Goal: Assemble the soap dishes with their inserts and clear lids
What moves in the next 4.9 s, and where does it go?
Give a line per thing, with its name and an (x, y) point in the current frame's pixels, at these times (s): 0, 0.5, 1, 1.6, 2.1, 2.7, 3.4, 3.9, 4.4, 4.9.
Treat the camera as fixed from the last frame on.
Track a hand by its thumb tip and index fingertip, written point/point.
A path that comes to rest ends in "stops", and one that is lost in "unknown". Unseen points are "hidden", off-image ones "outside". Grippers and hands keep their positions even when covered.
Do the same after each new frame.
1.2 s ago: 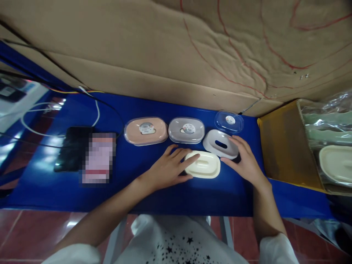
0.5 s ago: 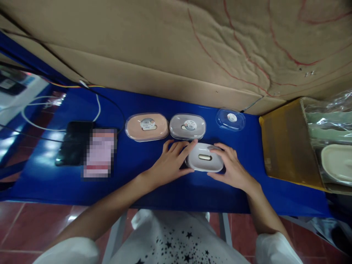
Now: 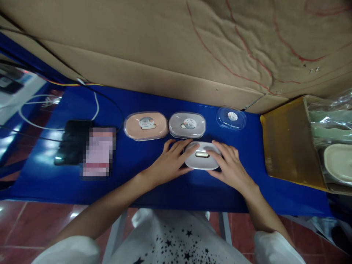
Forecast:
clear lid with sticker: (231, 118) (231, 118) (231, 118) (231, 118) (231, 118) (230, 131) (200, 153) (200, 150) (201, 150) (201, 153)
left hand: (190, 166)/(198, 147) (192, 167)/(200, 147) (194, 165)/(199, 145) (191, 165)/(194, 157) (189, 164)/(192, 157) (190, 164)/(193, 157) (194, 171)/(202, 157) (192, 165)/(201, 156) (192, 165)/(200, 158) (191, 165)/(200, 159)
right hand: (208, 167)/(205, 151) (207, 165)/(205, 147) (207, 165)/(207, 145) (207, 165)/(200, 153) (214, 160)/(213, 141) (226, 142)/(233, 127) (206, 169)/(204, 153) (207, 166)/(205, 148) (207, 167)/(205, 149) (208, 168)/(207, 151)

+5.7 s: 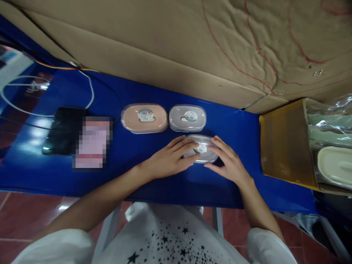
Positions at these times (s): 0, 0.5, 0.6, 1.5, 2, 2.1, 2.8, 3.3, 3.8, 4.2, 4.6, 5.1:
lavender slotted soap dish insert: (200, 150) (201, 151) (201, 151) (199, 148) (228, 127) (233, 125) stops
clear lid with sticker: (201, 148) (201, 149) (201, 149) (200, 147) (229, 125) (234, 123) stops
peach slotted soap dish insert: (145, 120) (145, 120) (145, 120) (145, 120) (145, 120) (144, 118) (171, 141) (180, 144) (178, 156) (173, 163) (173, 163) (176, 161)
clear lid with sticker: (145, 117) (145, 117) (145, 117) (145, 117) (145, 117) (145, 116) (171, 138) (181, 142) (167, 130) (159, 125) (160, 130) (160, 130)
cream soap dish base: hidden hidden hidden hidden hidden hidden hidden hidden (179, 154) (175, 161) stops
left hand: (189, 161)/(199, 157) (192, 162)/(200, 158) (190, 161)/(199, 158) (190, 159)/(197, 156) (172, 130)/(174, 117) (167, 126)/(168, 115) (170, 151)/(179, 135) (174, 155)/(185, 140) (169, 145)/(173, 125) (159, 136)/(159, 117) (160, 140)/(164, 125) (170, 176)/(182, 150)
right hand: (206, 164)/(208, 146) (207, 165)/(209, 144) (207, 164)/(208, 145) (205, 162)/(205, 144) (234, 141)/(239, 127) (237, 138)/(244, 126) (219, 147)/(216, 139) (207, 155)/(201, 148) (197, 161)/(192, 150) (181, 176)/(171, 173) (185, 174)/(178, 160) (186, 173)/(180, 160)

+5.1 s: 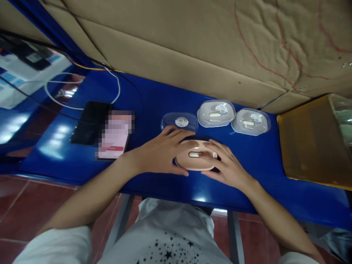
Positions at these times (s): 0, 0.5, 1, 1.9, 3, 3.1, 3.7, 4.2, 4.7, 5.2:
peach slotted soap dish insert: (195, 155) (194, 146) (167, 146) (183, 143) (176, 123) stops
cream soap dish base: (195, 155) (197, 167) (197, 166) (186, 194) (177, 169) (163, 154) stops
lavender slotted soap dish insert: (216, 115) (216, 115) (216, 115) (216, 115) (216, 115) (214, 116) (220, 148) (218, 145) stops
clear lid with sticker: (217, 112) (217, 112) (217, 112) (217, 112) (217, 112) (216, 113) (222, 141) (212, 108) (214, 112) (214, 112)
left hand: (187, 172)/(200, 145) (184, 161)/(194, 142) (162, 165)/(166, 145) (176, 162)/(183, 146) (167, 164)/(176, 152) (171, 165)/(180, 153) (207, 155)/(219, 142) (204, 158)/(208, 151) (205, 156)/(207, 152) (200, 153)/(202, 150)
right hand: (203, 171)/(198, 156) (204, 171)/(210, 147) (201, 169)/(202, 147) (196, 187)/(193, 157) (207, 148)/(206, 127) (214, 132)/(215, 113) (221, 151)/(220, 132) (210, 119)/(211, 106) (216, 140)/(212, 134) (217, 154)/(212, 141)

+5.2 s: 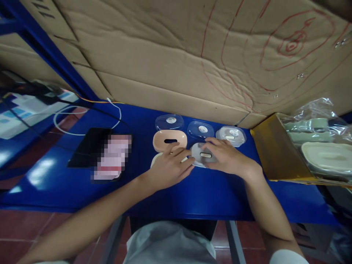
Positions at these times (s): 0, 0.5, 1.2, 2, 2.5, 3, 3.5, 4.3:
clear lid with sticker: (231, 135) (231, 135) (231, 135) (231, 135) (231, 135) (228, 135) (229, 128) (227, 131)
lavender slotted soap dish insert: (206, 155) (202, 154) (212, 146) (201, 149) stops
cream soap dish base: (206, 155) (202, 157) (209, 164) (206, 176) (205, 171) stops
left hand: (192, 164)/(193, 161) (192, 166)/(193, 163) (194, 177)/(198, 171) (192, 184)/(194, 185) (194, 180)/(195, 182) (192, 181)/(191, 183) stops
right hand: (207, 165)/(202, 153) (208, 165)/(199, 156) (214, 159)/(210, 147) (205, 160)/(198, 146) (206, 173)/(201, 170) (231, 145)/(229, 124) (226, 136)/(229, 118) (233, 137)/(229, 133)

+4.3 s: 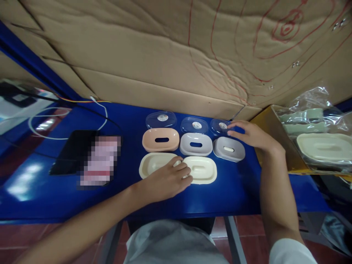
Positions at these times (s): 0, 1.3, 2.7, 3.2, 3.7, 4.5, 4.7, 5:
lavender slotted soap dish insert: (229, 150) (226, 140) (224, 144) (227, 144) stops
peach slotted soap dish insert: (161, 140) (161, 140) (161, 141) (161, 141) (162, 139) (162, 151) (162, 162) (161, 166)
left hand: (188, 181)/(185, 182) (189, 179)/(186, 182) (173, 150)/(177, 143) (167, 148)/(165, 131) (168, 149)/(164, 128) (167, 162)/(165, 139) (167, 174)/(165, 150) (167, 177)/(165, 156)
right hand: (227, 132)/(224, 128) (228, 149)/(228, 143) (223, 149)/(220, 146) (204, 160)/(199, 156) (179, 174)/(173, 161) (182, 169)/(179, 146) (179, 175)/(173, 155) (178, 175)/(170, 165)

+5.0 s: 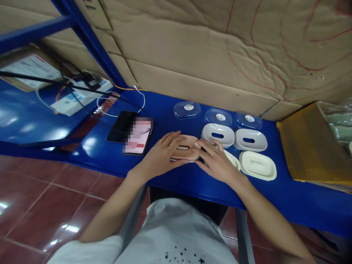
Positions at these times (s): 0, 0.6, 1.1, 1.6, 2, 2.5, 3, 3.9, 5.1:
clear lid with sticker: (187, 110) (187, 110) (187, 110) (187, 110) (187, 110) (186, 112) (187, 138) (184, 145) (185, 144)
cream soap dish base: (183, 150) (182, 150) (182, 150) (184, 149) (187, 148) (190, 148) hidden hidden hidden
left hand: (187, 159)/(187, 140) (175, 160)/(180, 151) (172, 162)/(179, 156) (174, 162)/(178, 156) (188, 121)/(190, 106) (184, 124)/(181, 109) (180, 150)/(181, 133) (177, 159)/(181, 137) (187, 155)/(187, 138)
right hand: (197, 159)/(190, 149) (197, 160)/(189, 156) (198, 160)/(188, 157) (196, 161)/(188, 160) (197, 157)/(191, 153) (202, 154)/(195, 145) (197, 159)/(193, 142) (198, 157)/(187, 149) (196, 158)/(188, 147)

